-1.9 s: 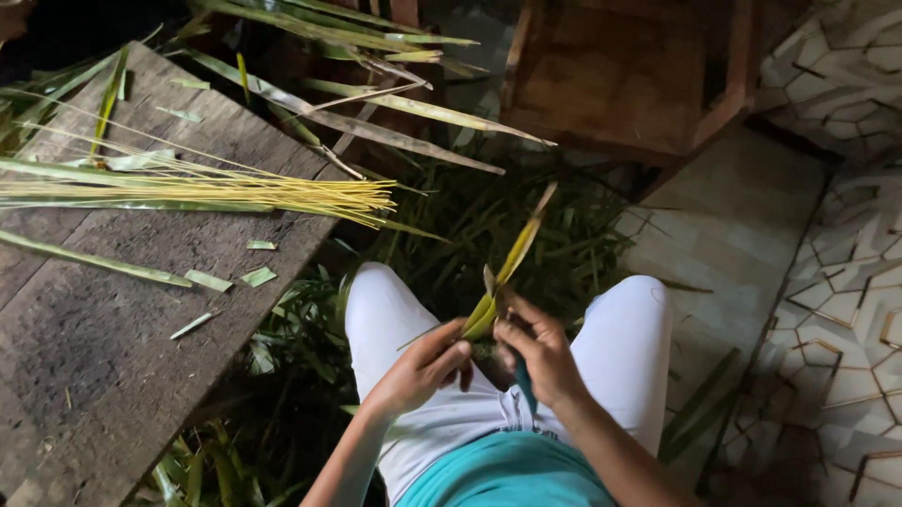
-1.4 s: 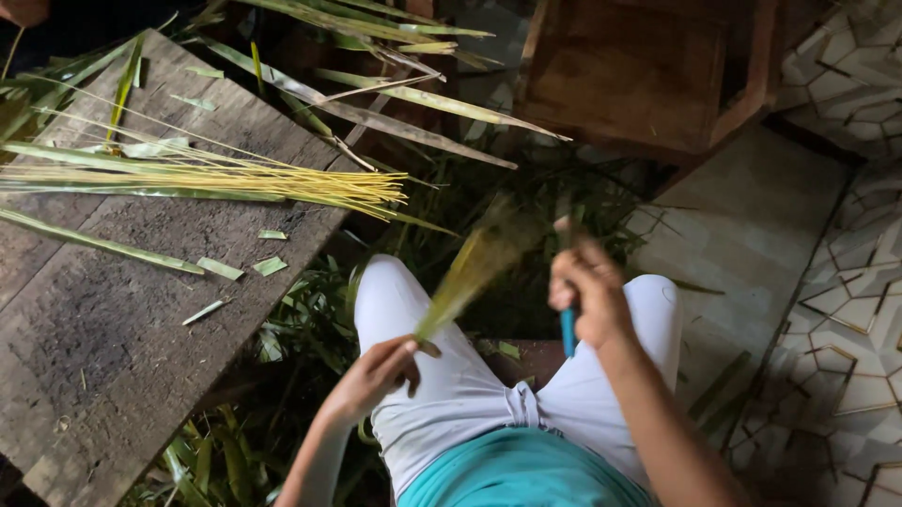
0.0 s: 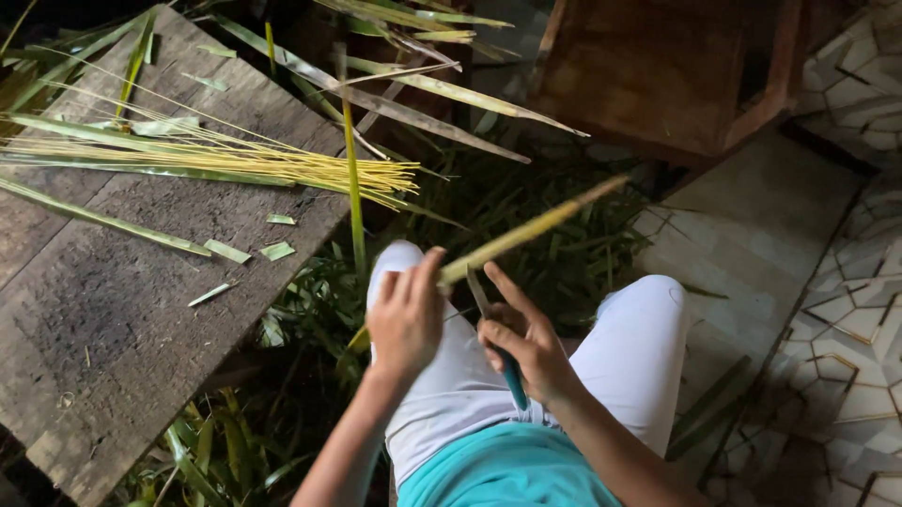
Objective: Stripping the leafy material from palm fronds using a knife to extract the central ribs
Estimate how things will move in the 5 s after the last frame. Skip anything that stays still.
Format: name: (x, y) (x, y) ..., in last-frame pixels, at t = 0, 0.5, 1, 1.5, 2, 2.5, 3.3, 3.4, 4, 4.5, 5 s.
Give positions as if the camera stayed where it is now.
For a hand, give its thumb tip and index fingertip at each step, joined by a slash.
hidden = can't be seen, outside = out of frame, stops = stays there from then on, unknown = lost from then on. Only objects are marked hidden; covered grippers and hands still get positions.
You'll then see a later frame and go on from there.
knife with teal handle: (498, 341) (547, 332) (511, 342) (520, 348) (511, 339) (520, 346) (629, 234) (630, 228) (569, 298) (537, 313) (522, 336)
green palm leaflet with yellow rib: (479, 258) (525, 293) (556, 298) (540, 282) (540, 280) (531, 294) (372, 354) (366, 315) (377, 272) (414, 239) (509, 286)
narrow green leaf strip with pale tip: (352, 176) (352, 176) (352, 176) (352, 176) (352, 176) (352, 176) (352, 176) (352, 176) (367, 186) (432, 173) (461, 146)
left hand: (436, 286)/(440, 251) (477, 327)/(484, 322) (498, 320)/(501, 325) (490, 314)/(491, 324) (504, 318)/(506, 337) (493, 320)/(496, 337) (412, 302)/(414, 312) (399, 284)/(382, 275) (373, 241)/(371, 241) (428, 245)/(413, 234) (502, 313)/(492, 300)
right hand: (484, 327)/(487, 269) (542, 313)/(531, 270) (509, 341)/(494, 305) (509, 340)/(492, 316) (505, 337)/(494, 322) (504, 331)/(504, 337) (630, 210)/(634, 181) (625, 207)/(634, 176) (562, 277)/(563, 253) (529, 296)/(529, 261) (513, 318)/(505, 286)

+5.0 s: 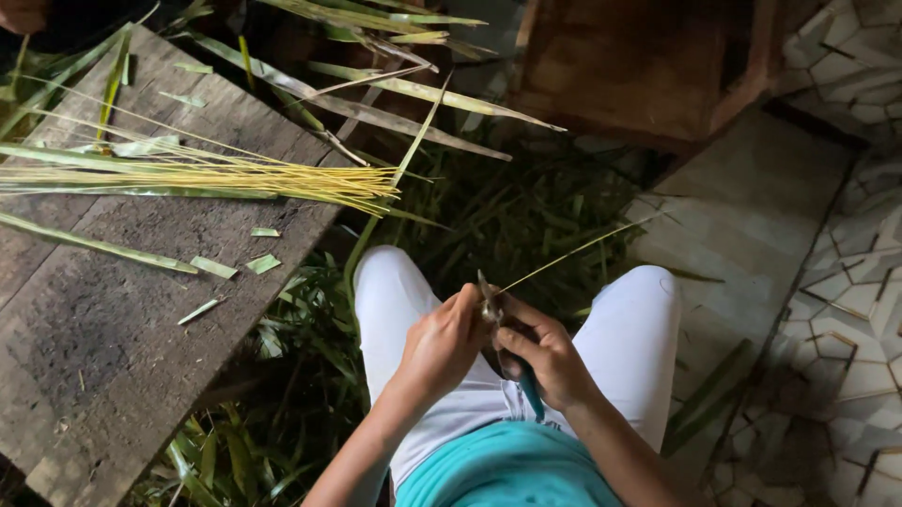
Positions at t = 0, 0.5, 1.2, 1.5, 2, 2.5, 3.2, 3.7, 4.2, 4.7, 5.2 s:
knife with teal handle: (509, 346) (562, 325) (538, 369) (528, 371) (625, 296) (510, 393) (615, 316) (530, 382) (588, 346) (530, 379) (572, 335)
green palm leaflet with yellow rib: (493, 296) (487, 328) (482, 326) (497, 331) (460, 364) (475, 348) (460, 360) (473, 345) (472, 365) (472, 329) (505, 348)
left hand: (488, 324)/(477, 311) (463, 358)/(468, 349) (475, 342)/(485, 358) (484, 352)/(489, 370) (440, 384)/(444, 408) (464, 370)/(468, 346) (435, 386)/(442, 362) (462, 362)/(474, 379) (455, 380)/(463, 404) (461, 356)/(468, 341) (476, 366)/(490, 372)
right hand: (499, 329)/(489, 296) (555, 310)/(535, 276) (526, 359)/(514, 323) (519, 361)/(498, 319) (624, 278)/(609, 240) (494, 385)/(476, 334) (607, 294)/(594, 255) (520, 385)/(512, 373) (578, 327)/(560, 286) (517, 373)/(503, 314) (569, 322)/(556, 277)

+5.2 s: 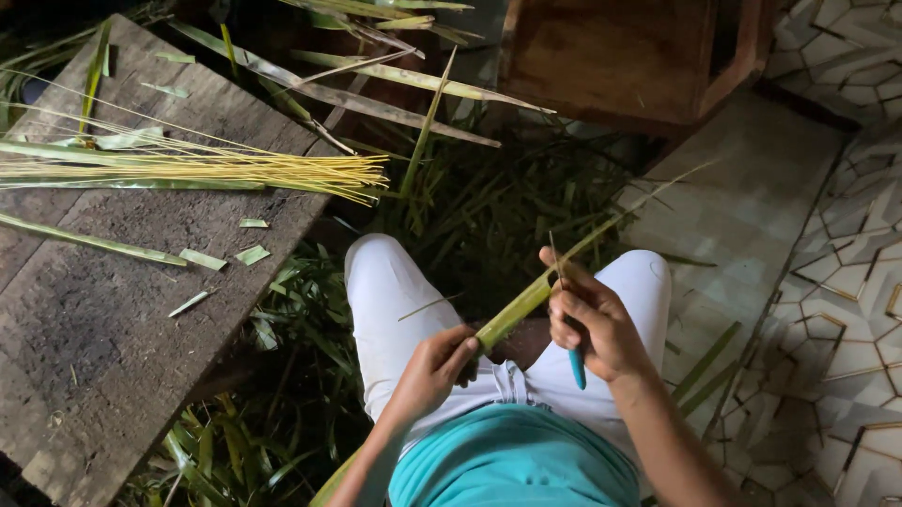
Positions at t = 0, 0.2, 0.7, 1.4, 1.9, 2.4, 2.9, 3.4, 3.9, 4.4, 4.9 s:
knife with teal handle: (567, 310) (536, 354) (519, 359) (574, 287) (513, 342) (535, 333) (556, 329) (603, 283) (537, 335) (539, 344) (599, 290)
green palm leaflet with yellow rib: (500, 324) (508, 296) (524, 319) (496, 310) (496, 284) (496, 296) (497, 293) (506, 299) (498, 301) (505, 289) (500, 286)
left hand: (473, 342)/(486, 349) (480, 326)/(489, 336) (488, 325)/(494, 337) (473, 330)/(480, 347) (473, 319)/(482, 310) (470, 332)/(483, 317) (462, 332)/(465, 347) (461, 343)/(479, 357) (464, 335)/(470, 303) (459, 336)/(468, 313) (458, 343)/(460, 337)
right hand: (564, 297)/(551, 253) (518, 343)/(509, 305) (506, 351)/(502, 349) (575, 262)/(570, 244) (500, 326)/(489, 294) (526, 315)/(507, 281) (548, 314)/(526, 276) (602, 266)/(586, 227) (527, 321)/(505, 286) (524, 325)/(506, 278) (601, 269)/(582, 231)

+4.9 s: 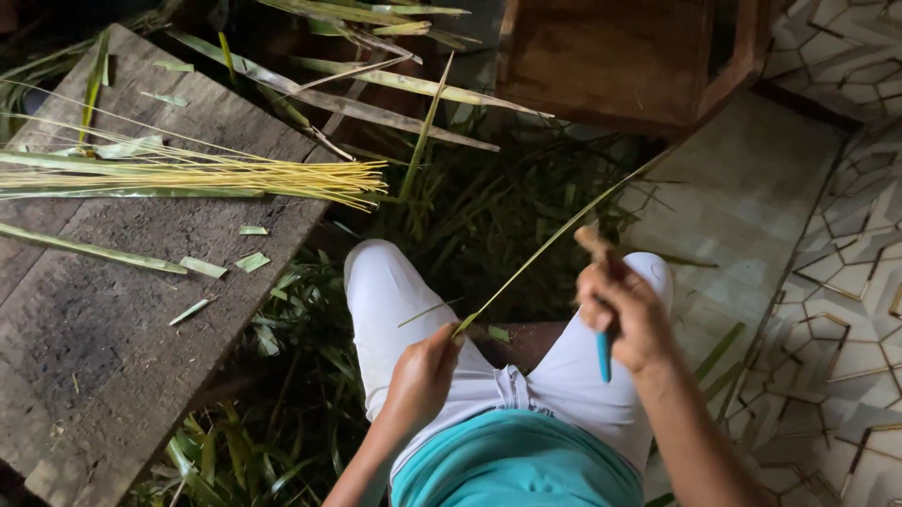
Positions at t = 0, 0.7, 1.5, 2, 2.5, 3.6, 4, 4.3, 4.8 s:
knife with teal handle: (599, 296) (562, 339) (532, 358) (544, 319) (524, 323) (562, 302) (516, 344) (544, 337) (524, 347)
green palm leaflet with yellow rib: (500, 292) (540, 255) (550, 277) (517, 257) (525, 245) (525, 261) (523, 242) (529, 256) (545, 251)
left hand: (459, 349)/(460, 344) (479, 331)/(484, 341) (494, 321)/(493, 346) (479, 321)/(489, 328) (473, 316)/(478, 331) (461, 326)/(464, 344) (478, 319)/(474, 352) (477, 328)/(470, 360) (475, 333)/(471, 347)
right hand: (601, 275)/(581, 236) (544, 318)/(528, 305) (515, 345)/(512, 346) (530, 307)/(524, 272) (514, 317)/(506, 285) (548, 278)/(532, 257) (505, 331)/(490, 288) (523, 320)/(504, 289) (510, 332)/(492, 299)

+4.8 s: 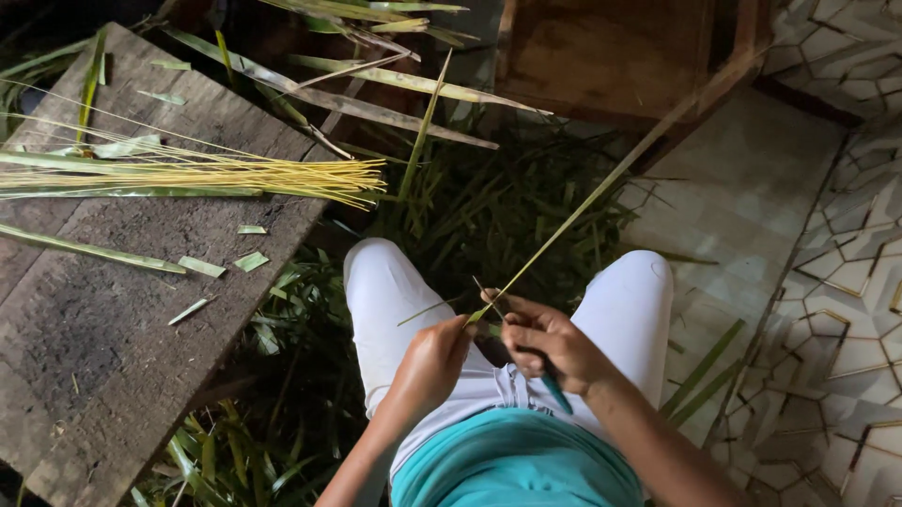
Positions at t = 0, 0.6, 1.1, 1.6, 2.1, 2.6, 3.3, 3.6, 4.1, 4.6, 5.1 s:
knife with teal handle: (521, 345) (517, 355) (557, 323) (589, 278) (561, 303) (503, 357) (512, 315) (575, 262) (514, 333) (554, 316) (579, 284)
green palm leaflet with yellow rib: (543, 249) (551, 246) (543, 241) (548, 248) (556, 239) (562, 236) (552, 221) (525, 219) (537, 209) (548, 212) (569, 225)
left hand: (472, 332)/(468, 346) (465, 339)/(471, 323) (459, 343)/(463, 344) (464, 342)/(469, 358) (462, 337)/(471, 343) (482, 324)/(481, 335) (473, 328)/(481, 328) (451, 329)/(461, 335) (484, 335)/(477, 303) (458, 339)/(464, 344) (463, 351)/(471, 361)
right hand: (507, 331)/(490, 298) (506, 346)/(483, 304) (543, 316)/(519, 262) (588, 269)/(569, 228) (555, 288)/(542, 250) (483, 351)/(480, 337) (509, 326)/(497, 293) (565, 246)/(564, 216) (501, 320)/(485, 289) (545, 304)/(518, 254) (574, 269)/(552, 234)

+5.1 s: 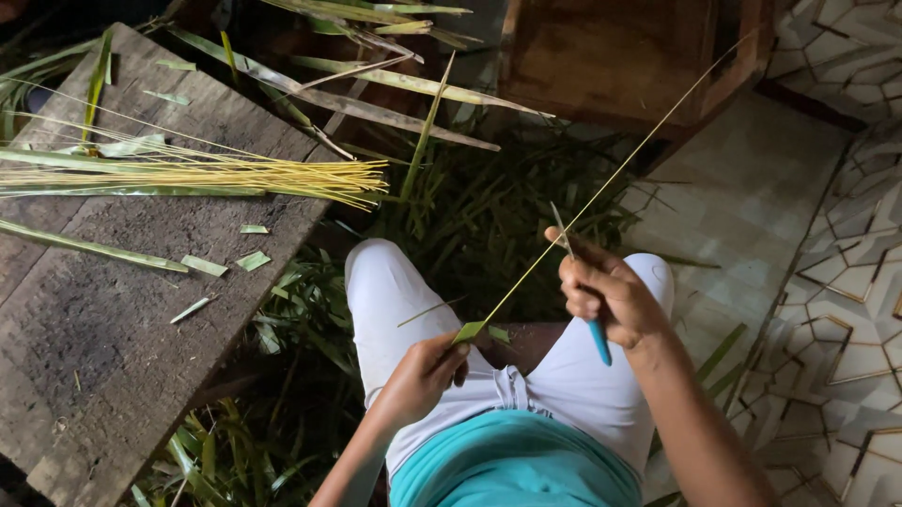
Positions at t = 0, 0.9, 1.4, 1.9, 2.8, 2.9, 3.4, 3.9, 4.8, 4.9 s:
knife with teal handle: (581, 284) (519, 352) (544, 338) (536, 342) (516, 358) (518, 359) (511, 325) (522, 319) (549, 328) (572, 290)
green palm leaflet with yellow rib: (571, 225) (572, 214) (578, 224) (587, 224) (582, 210) (575, 212) (563, 201) (533, 195) (564, 213) (578, 217)
left hand: (464, 351)/(472, 361) (469, 340)/(475, 350) (467, 347)/(479, 351) (485, 354)/(481, 329) (484, 325)/(486, 345) (482, 323)/(487, 339) (473, 330)/(487, 325) (466, 318)/(478, 306) (477, 337)/(486, 353) (475, 344)/(485, 360)
right hand: (575, 270)/(554, 235) (509, 344)/(485, 301) (531, 326)/(506, 280) (525, 328)/(507, 287) (502, 354)/(494, 343) (505, 355)/(498, 346) (511, 333)/(499, 299) (506, 308)/(500, 268) (531, 303)/(512, 277) (564, 273)/(547, 246)

